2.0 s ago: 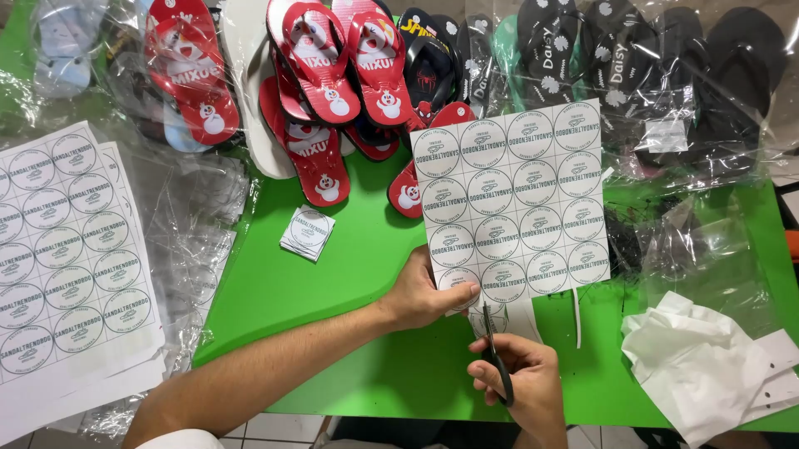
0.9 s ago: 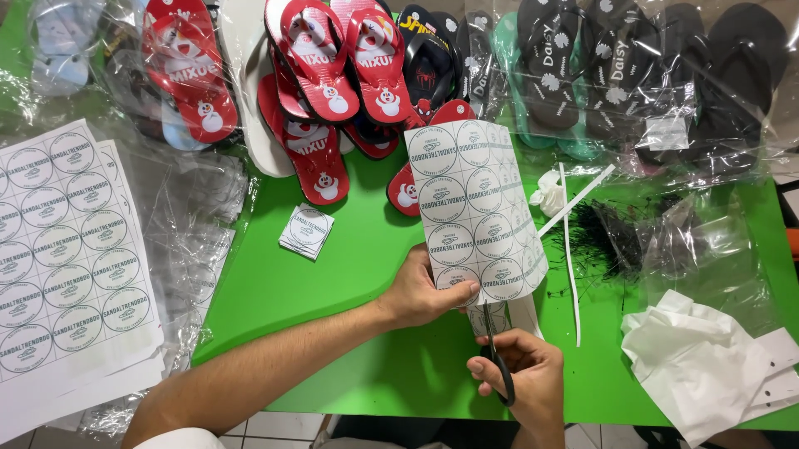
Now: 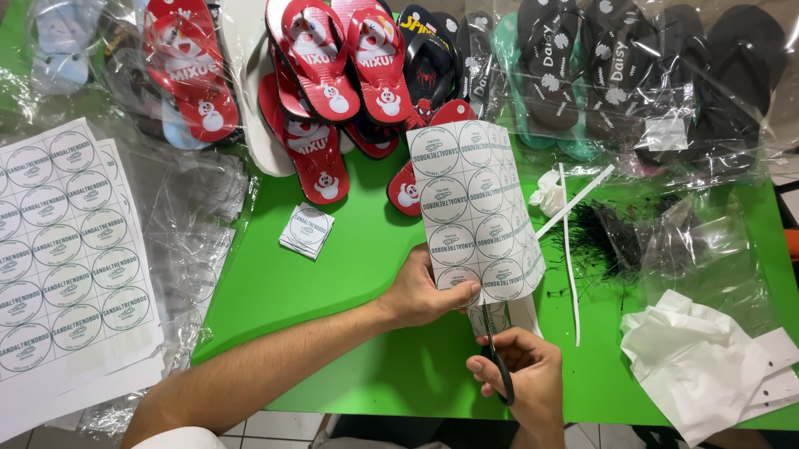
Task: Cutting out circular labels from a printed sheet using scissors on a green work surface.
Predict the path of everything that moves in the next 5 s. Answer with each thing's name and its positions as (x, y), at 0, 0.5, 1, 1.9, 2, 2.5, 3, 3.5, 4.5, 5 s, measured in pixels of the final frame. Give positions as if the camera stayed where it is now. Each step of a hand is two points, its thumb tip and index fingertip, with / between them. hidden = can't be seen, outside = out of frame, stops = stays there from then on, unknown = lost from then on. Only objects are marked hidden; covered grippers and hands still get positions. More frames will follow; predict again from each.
white sheet of circular labels: (481, 212) (481, 212) (480, 212) (484, 220) (481, 220) (484, 220) (487, 223) (488, 224) (490, 228) (491, 231)
left hand: (478, 284)/(479, 270) (478, 284)/(479, 270) (480, 284)/(480, 269) (481, 288)/(484, 258) (482, 290)/(484, 258) (481, 291)/(484, 258) (482, 293)/(486, 263) (481, 294)/(487, 266) (483, 300)/(488, 266) (487, 303)/(490, 261)

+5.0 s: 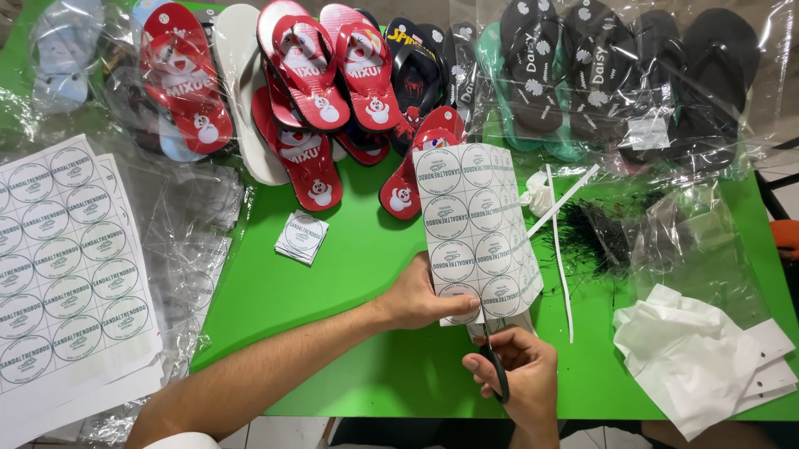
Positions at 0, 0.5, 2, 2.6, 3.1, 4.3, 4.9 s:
white sheet of circular labels: (479, 231) (480, 234) (481, 243) stops

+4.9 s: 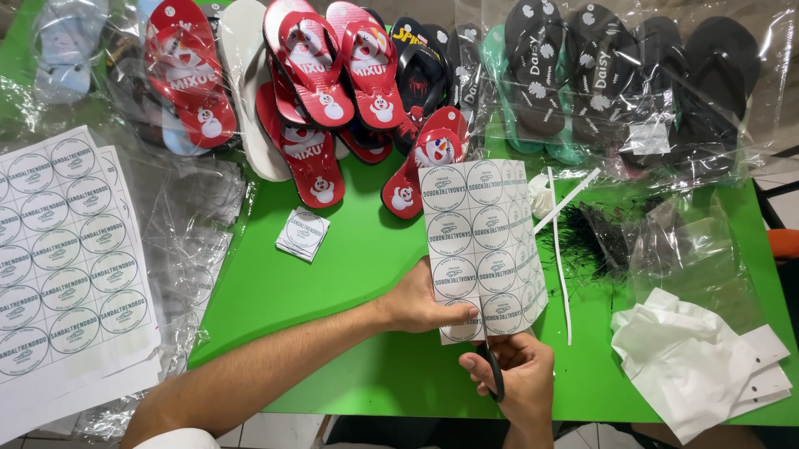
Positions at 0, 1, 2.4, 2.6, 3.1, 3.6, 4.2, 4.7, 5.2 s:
white sheet of circular labels: (484, 248) (410, 192) (423, 196) (429, 197) stops
black-handled scissors: (487, 345) (494, 343) (475, 320) stops
left hand: (476, 309)/(486, 275) (451, 244)/(450, 247) (465, 265)/(457, 289) (467, 268)/(470, 295) (470, 269)/(472, 295) (470, 270)/(470, 295) (473, 270)/(473, 296) (473, 270)/(475, 296) (465, 264)/(472, 291)
right hand: (463, 358)/(477, 344) (466, 353)/(476, 336) (450, 327)/(458, 315) (451, 325)/(460, 314) (452, 324)/(461, 313) (452, 324)/(459, 314) (449, 323)/(458, 313) (452, 322)/(460, 312) (457, 321)/(463, 314)

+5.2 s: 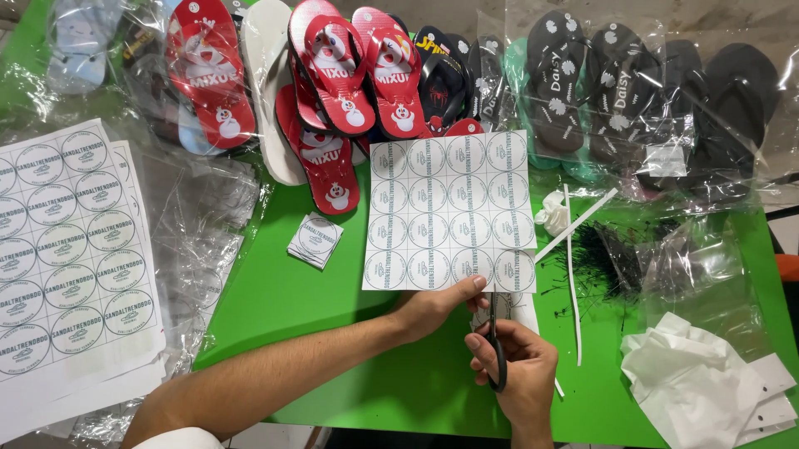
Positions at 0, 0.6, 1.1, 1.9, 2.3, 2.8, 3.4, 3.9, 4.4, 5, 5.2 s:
white sheet of circular labels: (451, 212) (447, 217) (447, 219) (449, 222) (450, 224) (451, 226) (452, 231) (456, 234) (456, 235) stops
left hand: (480, 280)/(485, 308) (479, 281)/(484, 309) (479, 284)/(482, 311) (482, 288)/(482, 313) (482, 290)/(484, 316) (482, 293)/(484, 320) (487, 296)/(482, 330) (488, 297)/(484, 330) (490, 299)/(484, 337) (491, 302)/(485, 323) (492, 303)/(478, 325)

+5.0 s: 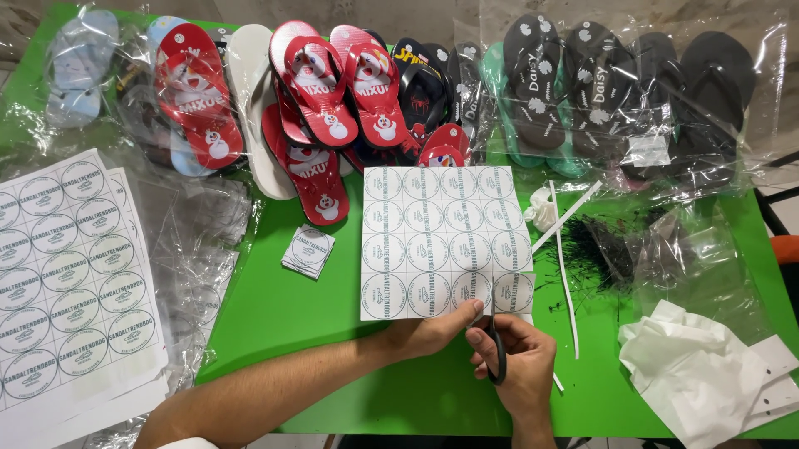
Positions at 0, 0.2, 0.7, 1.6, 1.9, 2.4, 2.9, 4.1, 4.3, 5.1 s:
white sheet of circular labels: (446, 239) (445, 240) (447, 242) (448, 243) (448, 243) (447, 243) (455, 253) (459, 255) stops
left hand: (479, 299)/(475, 319) (480, 300)/(469, 322) (480, 301)/(473, 320) (483, 304)/(477, 339) (483, 305)/(484, 344) (483, 306)/(476, 339) (489, 316)/(479, 346) (490, 314)/(482, 345) (492, 315)/(484, 351) (493, 317)/(486, 351)
right hand: (469, 335)/(475, 322) (470, 334)/(474, 321) (470, 335)/(476, 320) (469, 333)/(475, 320) (471, 336)/(476, 321) (476, 337)/(474, 323) (480, 332)/(480, 329) (482, 331)/(492, 325) (483, 331)/(492, 326) (483, 334)/(499, 328)

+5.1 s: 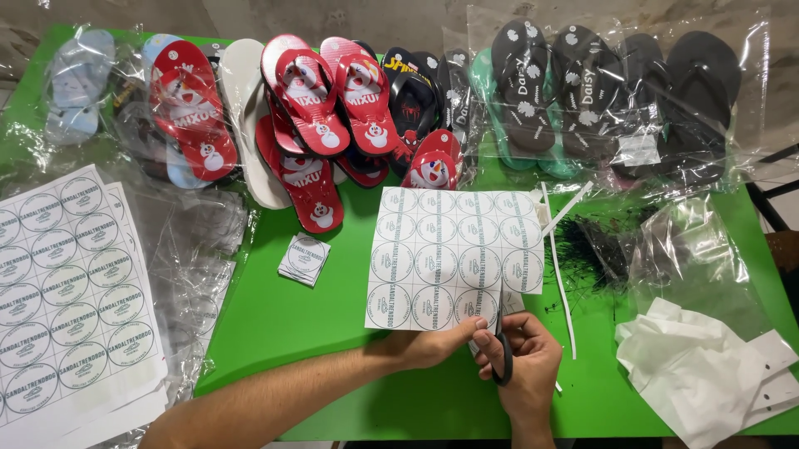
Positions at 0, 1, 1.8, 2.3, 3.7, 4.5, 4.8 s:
left hand: (486, 319)/(480, 353) (491, 331)/(507, 371) (495, 334)/(505, 371) (498, 332)/(491, 363) (498, 332)/(490, 355) (494, 335)/(483, 359) (494, 335)/(484, 358)

